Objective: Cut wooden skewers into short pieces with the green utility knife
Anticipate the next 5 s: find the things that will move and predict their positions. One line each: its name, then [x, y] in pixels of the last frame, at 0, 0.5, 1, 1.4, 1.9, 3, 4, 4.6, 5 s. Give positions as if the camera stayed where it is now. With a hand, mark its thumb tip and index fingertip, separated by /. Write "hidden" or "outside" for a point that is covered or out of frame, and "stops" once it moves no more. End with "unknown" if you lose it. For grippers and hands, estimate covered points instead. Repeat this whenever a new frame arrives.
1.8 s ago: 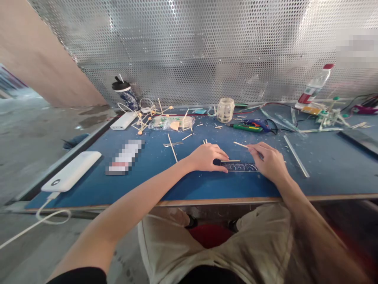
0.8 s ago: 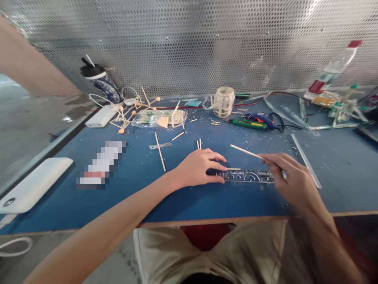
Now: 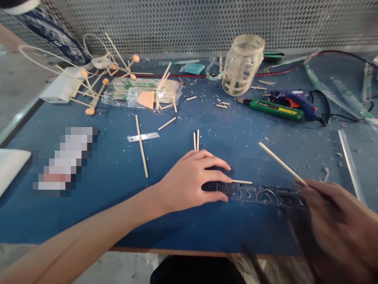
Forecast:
long wooden skewer: [301, 181] [294, 179] [294, 181] [261, 184] [260, 184] [263, 183] stops
short wooden skewer piece: [240, 181] [240, 181] [232, 153] [221, 147] stops
left hand: [229, 200]/[232, 185] [229, 199]/[232, 186] [230, 201]/[231, 162] [230, 205]/[233, 171] [230, 204]/[231, 182] [229, 202]/[232, 182] [271, 267]/[258, 191] [279, 258]/[267, 195] [279, 257]/[269, 198]
right hand: [305, 194]/[300, 186] [304, 192]/[295, 182] [312, 191]/[306, 185] [287, 193]/[277, 185] [287, 191]/[277, 185] [284, 195]/[276, 187] [282, 193]/[275, 186] [284, 193]/[277, 187] [311, 136]/[304, 144]

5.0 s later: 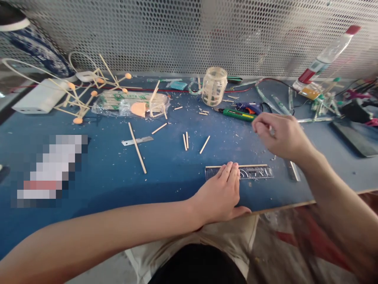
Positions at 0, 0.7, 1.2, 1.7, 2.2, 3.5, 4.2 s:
green utility knife: [237, 114] [237, 114] [237, 114] [240, 118] [290, 164] [274, 203] [262, 203]
left hand: [253, 214]/[243, 176] [254, 217]/[241, 178] [252, 213]/[240, 174] [251, 210]/[241, 173] [251, 209]/[241, 172] [250, 208]/[241, 172] [249, 206]/[242, 172]
right hand: [256, 128]/[255, 133] [214, 140]/[204, 133] [258, 128]/[260, 125] [248, 126]/[244, 115] [270, 167]/[282, 159] [259, 192]/[256, 173] [252, 195]/[253, 173]

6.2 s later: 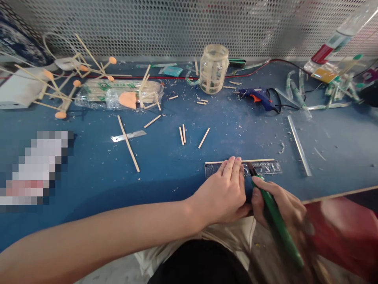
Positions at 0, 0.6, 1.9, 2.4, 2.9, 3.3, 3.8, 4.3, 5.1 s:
green utility knife: [275, 216] [277, 211] [276, 209] [277, 213] [287, 215] [270, 191] [245, 147] [255, 85] [212, 161]
clear plastic ruler: [245, 169] [245, 169] [245, 169] [245, 169] [245, 169] [232, 168] [221, 136] [226, 136] [226, 136]
long wooden skewer: [241, 161] [240, 161] [241, 161] [240, 161] [243, 157] [215, 165] [183, 200] [185, 191] [182, 197]
short wooden skewer piece: [204, 138] [204, 138] [204, 138] [204, 138] [204, 138] [204, 138] [203, 122] [207, 112] [207, 112]
left hand: [252, 206]/[243, 166] [253, 206]/[243, 167] [254, 207]/[244, 166] [252, 207]/[244, 166] [233, 157]/[233, 158] [198, 164]/[203, 163] [167, 204]/[177, 196] [179, 189]/[183, 189] [174, 193]/[179, 193]
right hand: [258, 189]/[255, 180] [261, 190]/[259, 179] [262, 190]/[257, 177] [260, 191]/[257, 180] [266, 191]/[277, 178] [255, 185]/[260, 168] [248, 150]/[238, 137] [268, 42]/[249, 58] [206, 174]/[200, 163]

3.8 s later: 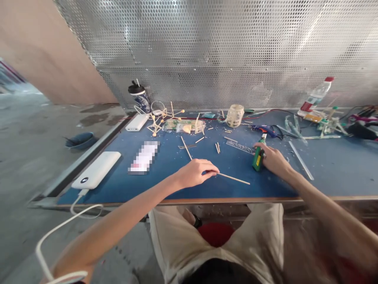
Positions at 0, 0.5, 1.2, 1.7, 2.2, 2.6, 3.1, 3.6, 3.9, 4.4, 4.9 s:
green utility knife: [259, 154] [256, 118] [239, 153] [236, 165] [234, 168] [234, 168] [233, 170] [235, 166] stops
right hand: [262, 157]/[254, 148] [258, 106]/[253, 109] [236, 160]/[233, 155] [231, 172]/[231, 167] [229, 174]/[229, 169] [229, 174]/[229, 169] [227, 175]/[231, 171] [227, 176]/[231, 172] [227, 176]/[230, 171] [226, 176]/[231, 171] [229, 172]/[230, 167]

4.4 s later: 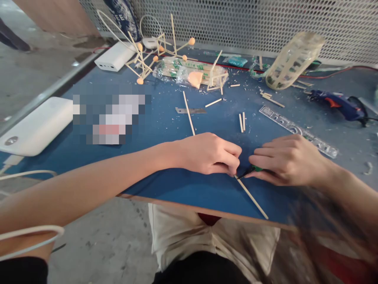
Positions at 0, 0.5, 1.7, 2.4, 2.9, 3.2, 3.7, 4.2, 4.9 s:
green utility knife: [266, 164] [269, 163] [267, 163] [266, 165] [274, 154] stops
right hand: [247, 176]/[256, 168] [254, 169]/[257, 160] [252, 173]/[255, 163] [252, 173]/[253, 163] [252, 174]/[246, 170] [248, 175]/[247, 173] [248, 176]/[249, 176] stops

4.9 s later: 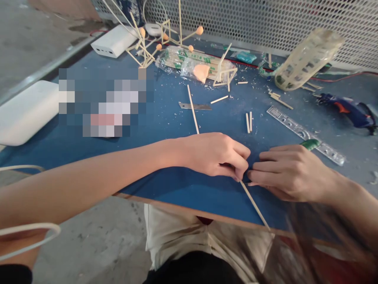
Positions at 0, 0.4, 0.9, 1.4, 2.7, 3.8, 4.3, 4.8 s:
green utility knife: [283, 159] [283, 159] [283, 160] [283, 160] [285, 159] [286, 160] [286, 161] [371, 123]
long wooden skewer: [243, 185] [243, 185] [242, 184] [244, 185] [243, 185] [242, 185] [242, 185] [251, 171]
left hand: [239, 178]/[237, 184] [239, 177]/[237, 184] [239, 177]/[239, 185] [240, 177]/[237, 184] [239, 177]/[237, 185] [240, 178]/[238, 185] [239, 176]/[238, 183] [248, 166]/[243, 168]
right hand: [256, 178]/[255, 182] [255, 179]/[254, 180] [255, 178]/[255, 180] [255, 178]/[251, 181] [254, 180]/[253, 181] [254, 180]/[254, 181] [252, 181]/[250, 183] outside

